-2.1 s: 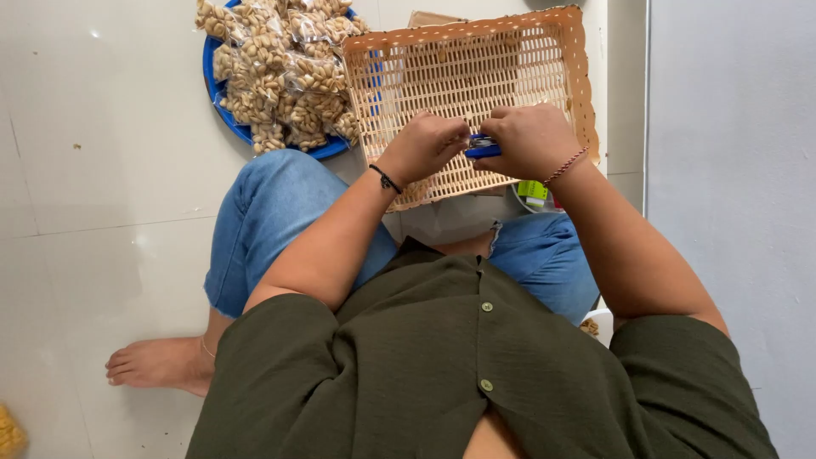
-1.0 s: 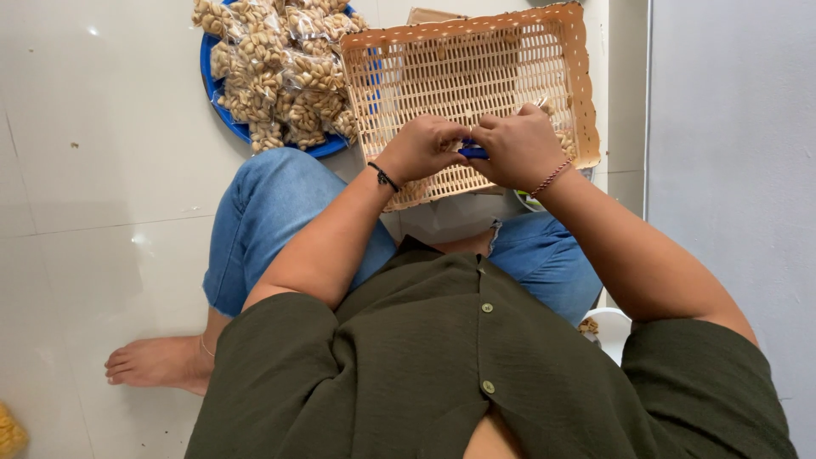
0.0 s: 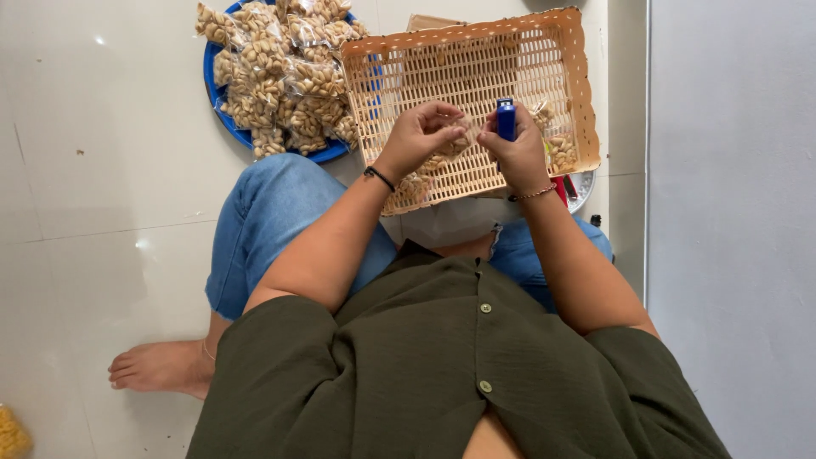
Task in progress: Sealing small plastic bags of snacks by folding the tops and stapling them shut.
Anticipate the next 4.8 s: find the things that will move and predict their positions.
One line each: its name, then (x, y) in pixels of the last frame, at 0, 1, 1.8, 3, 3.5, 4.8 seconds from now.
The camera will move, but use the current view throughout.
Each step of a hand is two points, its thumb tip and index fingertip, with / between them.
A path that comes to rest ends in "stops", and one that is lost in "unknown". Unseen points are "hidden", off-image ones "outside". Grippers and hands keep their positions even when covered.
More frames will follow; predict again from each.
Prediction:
blue stapler: (506, 120) (485, 149) (485, 157) (474, 161) (474, 152) hidden
small clear snack bag: (453, 138) (458, 141) (464, 146) (456, 155) (431, 111) (463, 134)
left hand: (467, 132)/(464, 112) (465, 139)/(467, 140) (467, 153)/(466, 146) (476, 177)/(456, 161) (448, 124)/(445, 93) (476, 146)/(468, 137)
right hand: (476, 135)/(491, 118) (470, 173)/(487, 136) (478, 181)/(483, 145) (470, 172)/(476, 150) (463, 172)/(479, 147) (468, 149)/(473, 145)

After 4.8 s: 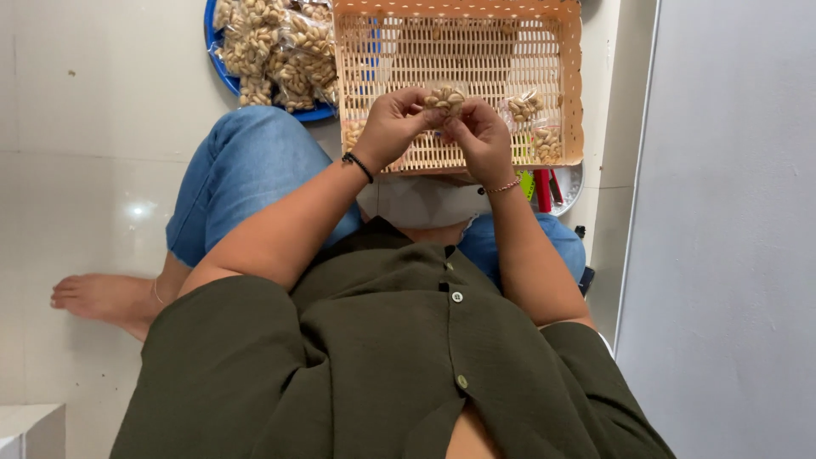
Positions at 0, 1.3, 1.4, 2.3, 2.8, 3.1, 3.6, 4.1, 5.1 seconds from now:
small clear snack bag: (442, 101) (449, 118) (451, 113) (449, 109) (451, 122) (452, 121) (297, 55) (288, 94) (280, 90)
left hand: (453, 113)/(447, 104) (448, 103)/(448, 103) (452, 106)/(449, 104) (447, 109)/(450, 93) (454, 130)/(449, 111) (452, 126)/(452, 114) (298, 60)/(291, 56) (287, 97)/(273, 100) (297, 88)/(267, 98)
right hand: (447, 119)/(452, 116) (457, 125)/(461, 122) (459, 124)/(463, 122) (453, 122)/(470, 111) (455, 136)/(464, 136) (454, 136)/(461, 131) (463, 131)/(460, 129) (460, 134)/(458, 134) (451, 142)/(450, 144)

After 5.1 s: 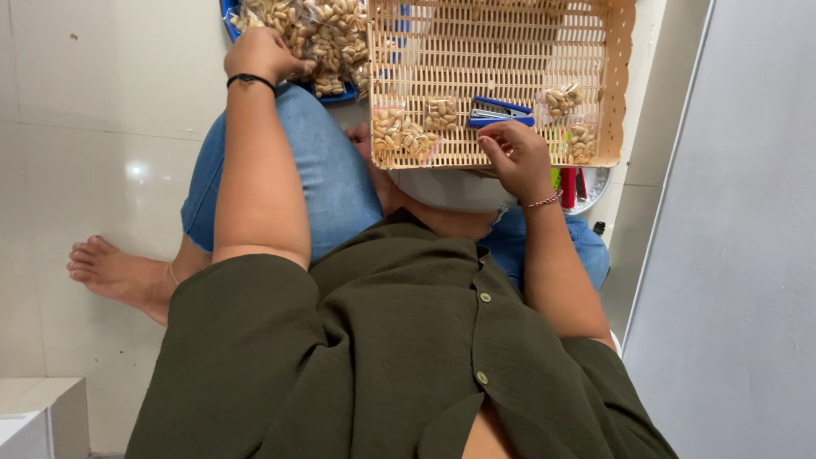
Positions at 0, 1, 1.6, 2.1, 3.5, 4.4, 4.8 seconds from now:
blue stapler: (500, 115) (500, 115) (500, 115) (485, 112) (476, 124) stops
small clear snack bag: (441, 115) (441, 115) (449, 95) (426, 81) (437, 107) (445, 109) (444, 113)
left hand: (314, 62)/(281, 72) outside/(323, 8) (449, 84)/(438, 59) (438, 66)/(435, 74) (453, 123)/(456, 108) (450, 130)/(468, 104) (458, 150)/(470, 112)
right hand: (481, 136)/(479, 136) (436, 132)/(449, 86) (440, 108)/(460, 76) (477, 137)/(493, 89) (459, 147)/(477, 115) (461, 145)/(484, 117) (459, 143)/(484, 115)

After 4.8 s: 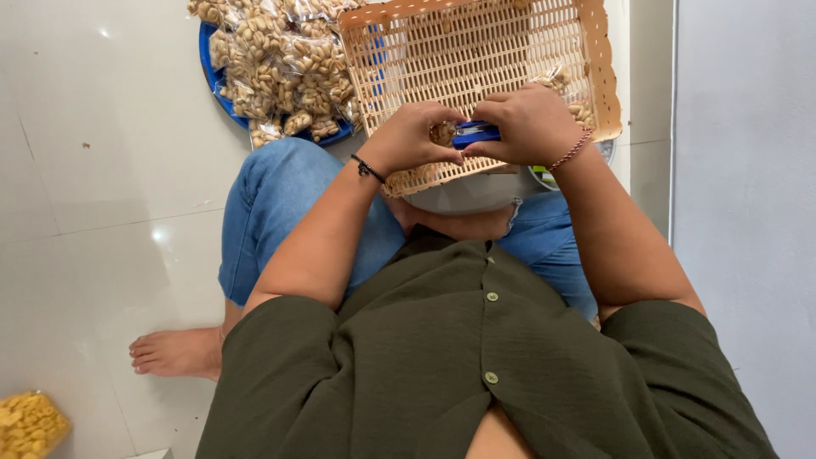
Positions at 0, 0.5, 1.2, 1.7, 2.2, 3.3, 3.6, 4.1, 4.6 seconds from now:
blue stapler: (476, 134) (469, 132) (489, 128) (635, 134) (596, 149) stops
small clear snack bag: (444, 133) (442, 131) (446, 128) (431, 116) (435, 116) (475, 96) (480, 90) (475, 101) (481, 95)
left hand: (465, 164)/(467, 126) (464, 152)/(463, 125) (451, 143)/(470, 107) (427, 97)/(436, 94) (433, 103)/(436, 85) (473, 98)/(467, 90) (489, 106)/(477, 87) (468, 102)/(463, 94) (481, 109)/(459, 81)
right hand: (464, 157)/(481, 124) (457, 152)/(475, 123) (464, 149)/(487, 119) (622, 131)/(633, 126) (580, 149)/(593, 135) (479, 110)/(485, 102) (472, 105)/(487, 92) (475, 119)/(479, 106) (480, 103)/(489, 97)

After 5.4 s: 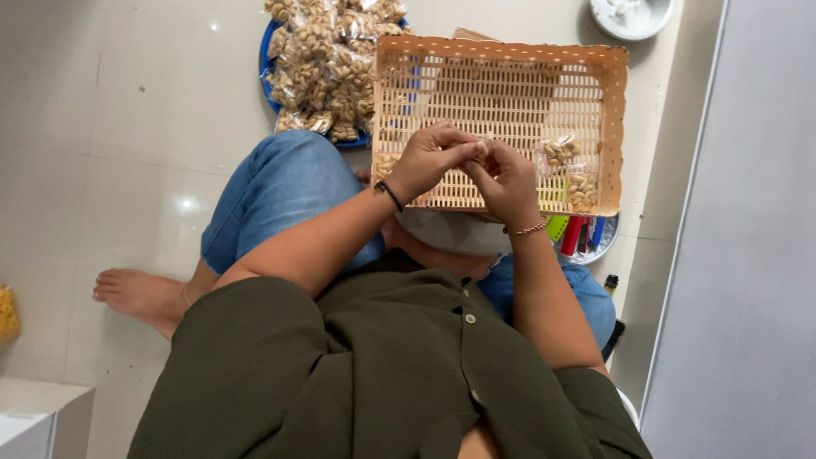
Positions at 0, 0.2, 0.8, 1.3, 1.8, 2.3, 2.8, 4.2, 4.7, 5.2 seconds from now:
small clear snack bag: (482, 149) (473, 133) (313, 46) hidden hidden hidden hidden hidden hidden hidden
small clear snack bag: (414, 188) (414, 188) (414, 188) (414, 188) (428, 187) (471, 141) (467, 151) (466, 82) stops
small clear snack bag: (560, 150) (560, 150) (560, 150) (560, 150) (560, 150) (560, 150) (560, 150) (492, 166) (442, 89) (446, 87)
small clear snack bag: (581, 190) (581, 190) (581, 190) (581, 190) (581, 190) (581, 190) (581, 190) (581, 190) (577, 179) (499, 147)
left hand: (476, 147)/(481, 136) (474, 128)/(479, 123) (327, 41)/(313, 54) (346, 35)/(338, 44) (426, 185)/(424, 183) (482, 155)/(478, 133) (468, 139)/(467, 140) (493, 148)/(498, 147) (461, 97)/(462, 73) (504, 167)/(508, 151)
right hand: (466, 161)/(478, 165) (466, 158)/(481, 129) (473, 155)/(474, 137) (459, 175)/(462, 168) (500, 156)/(501, 147) (495, 148)/(494, 141) (493, 151)/(497, 142) (510, 149)/(510, 151) (580, 175)/(560, 177) (526, 150)/(525, 141)

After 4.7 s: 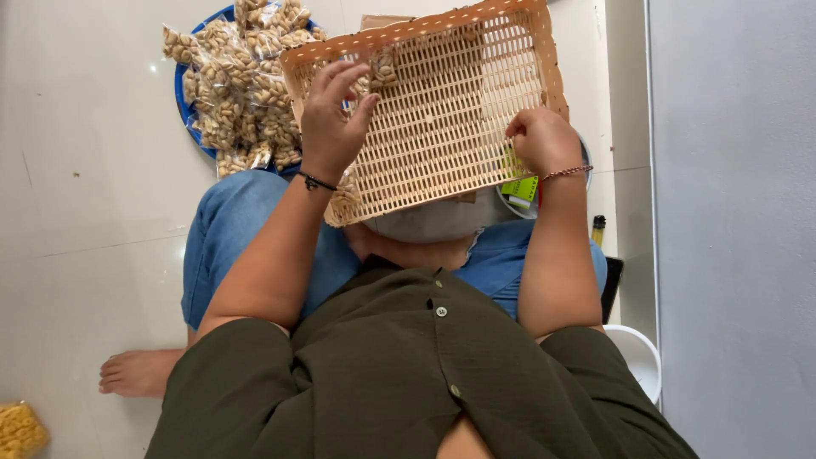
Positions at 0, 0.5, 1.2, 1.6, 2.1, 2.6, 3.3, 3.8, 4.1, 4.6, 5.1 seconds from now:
small clear snack bag: (523, 138) (428, 136) (404, 139) (400, 133) (404, 127) (398, 121) (412, 138) (410, 148) stops
left hand: (375, 94)/(368, 70) (443, 151)/(443, 134) (429, 159)/(424, 118) (425, 147)/(420, 112) (421, 139)/(416, 108) (417, 137)/(410, 104) (425, 139)/(427, 126) (425, 151)/(423, 114) (424, 143)/(425, 134) (425, 151)/(427, 145) (418, 145)/(421, 140)
right hand: (526, 132)/(508, 139) (458, 129)/(454, 121) (561, 95)/(552, 98) (426, 122)/(434, 126) (535, 135)/(550, 136) (529, 151)/(549, 145) (446, 136)/(445, 140) (437, 140)/(437, 136) (434, 144)/(434, 141) (436, 147)/(433, 147) (434, 153)/(436, 152)

